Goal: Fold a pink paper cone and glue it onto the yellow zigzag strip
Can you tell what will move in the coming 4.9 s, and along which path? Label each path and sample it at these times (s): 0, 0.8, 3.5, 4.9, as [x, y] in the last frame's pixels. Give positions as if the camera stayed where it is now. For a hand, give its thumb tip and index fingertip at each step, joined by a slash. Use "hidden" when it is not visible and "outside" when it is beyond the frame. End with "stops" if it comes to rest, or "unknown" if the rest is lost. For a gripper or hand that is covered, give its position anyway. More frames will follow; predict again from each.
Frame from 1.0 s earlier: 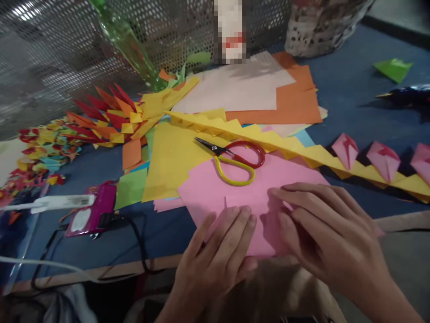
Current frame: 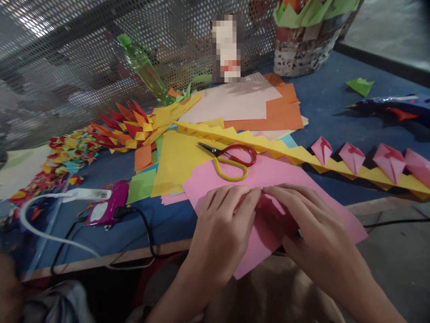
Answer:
left hand: [254, 205]/[261, 191] [245, 214]/[256, 211] [254, 194]/[269, 182] [251, 205]/[259, 207]
right hand: [293, 217]/[267, 193] [278, 221]/[265, 216] [295, 228]/[275, 219] [279, 242]/[269, 222]

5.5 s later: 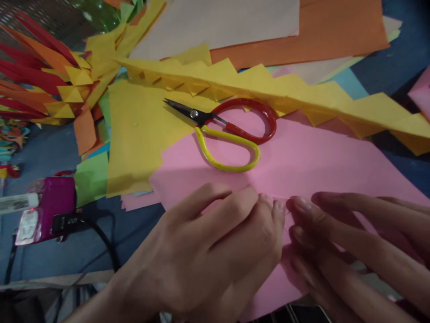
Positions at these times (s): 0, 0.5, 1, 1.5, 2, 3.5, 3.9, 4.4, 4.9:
small pink origami paper: [285, 223] [283, 224] [284, 220] [261, 210] [269, 205] [271, 204] [270, 204] [270, 203] [261, 205]
left hand: [264, 244]/[279, 217] [269, 227]/[279, 214] [260, 234]/[274, 218] [255, 265]/[263, 245] [257, 233]/[257, 233] [249, 267]/[259, 239] [250, 271]/[263, 240] [252, 269]/[262, 235] [239, 253]/[243, 219]
right hand: [303, 256]/[291, 248] [304, 270]/[294, 258] unknown

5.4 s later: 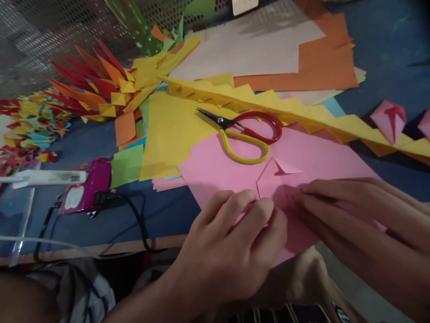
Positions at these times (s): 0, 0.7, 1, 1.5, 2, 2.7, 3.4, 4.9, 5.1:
small pink origami paper: [281, 188] [289, 183] [292, 183] [292, 183] [286, 187] [286, 185] [290, 187] [285, 183] [283, 184]
left hand: [267, 224]/[278, 215] [291, 210]/[291, 206] [300, 194]/[297, 200] [296, 191]/[297, 197] [299, 227]/[306, 208] [286, 222]/[298, 205] [301, 219]/[303, 203] [296, 233]/[296, 214] [297, 249]/[302, 205]
right hand: [321, 227]/[296, 209] [317, 240]/[309, 214] [320, 248]/[312, 229] [320, 232]/[304, 218] [326, 236]/[304, 221] [304, 243]/[308, 215] [318, 215]/[311, 206] unknown

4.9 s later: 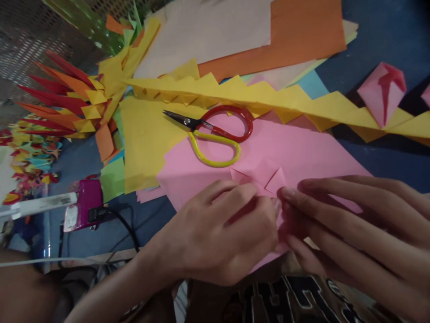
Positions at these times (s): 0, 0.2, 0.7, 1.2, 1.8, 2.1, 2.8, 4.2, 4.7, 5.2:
small pink origami paper: [262, 183] [261, 184] [261, 188] [266, 192] [268, 189] [271, 184] [275, 185] [275, 186] [262, 182] [261, 181]
left hand: [271, 237]/[273, 217] [274, 251]/[278, 207] [255, 244]/[257, 218] [262, 218]/[270, 205] [267, 209]/[269, 202] [275, 199]/[264, 199] [276, 192]/[270, 194] [273, 187]/[275, 190] [275, 232]/[278, 208] [258, 229]/[275, 203]

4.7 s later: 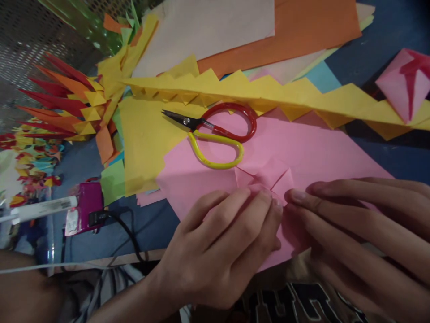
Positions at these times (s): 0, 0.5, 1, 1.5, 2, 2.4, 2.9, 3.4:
small pink origami paper: [267, 184] [266, 183] [267, 191] [287, 200] [282, 212] [274, 217] [280, 207] [283, 209]
left hand: [283, 239]/[286, 213] [264, 235]/[282, 208] [252, 225]/[268, 210] [276, 191]/[289, 189] [282, 204]/[291, 205] [268, 207]/[291, 199] [282, 216]/[293, 214] [280, 219]/[292, 214]
right hand: [307, 232]/[291, 218] [312, 232]/[291, 221] [306, 245]/[298, 230] [308, 223]/[306, 225] [317, 213]/[303, 207] [311, 211]/[301, 202] [339, 221]/[307, 210] [345, 220]/[307, 209]

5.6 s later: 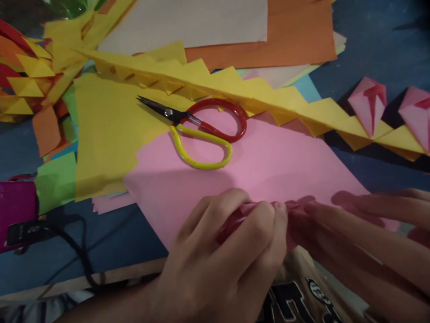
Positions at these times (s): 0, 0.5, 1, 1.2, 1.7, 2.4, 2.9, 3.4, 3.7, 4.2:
small pink origami paper: [269, 214] [266, 216] [261, 225] [258, 222] [256, 231] [252, 217] [252, 213] [258, 208] [259, 209] [259, 201]
left hand: [267, 238]/[284, 212] [269, 233]/[282, 213] [240, 232]/[244, 210] [240, 243]/[248, 224] [240, 223]/[259, 200] [244, 204]/[238, 209] [249, 207]/[249, 212] [256, 203]/[251, 203] [248, 214]/[264, 198] [243, 210]/[255, 200]

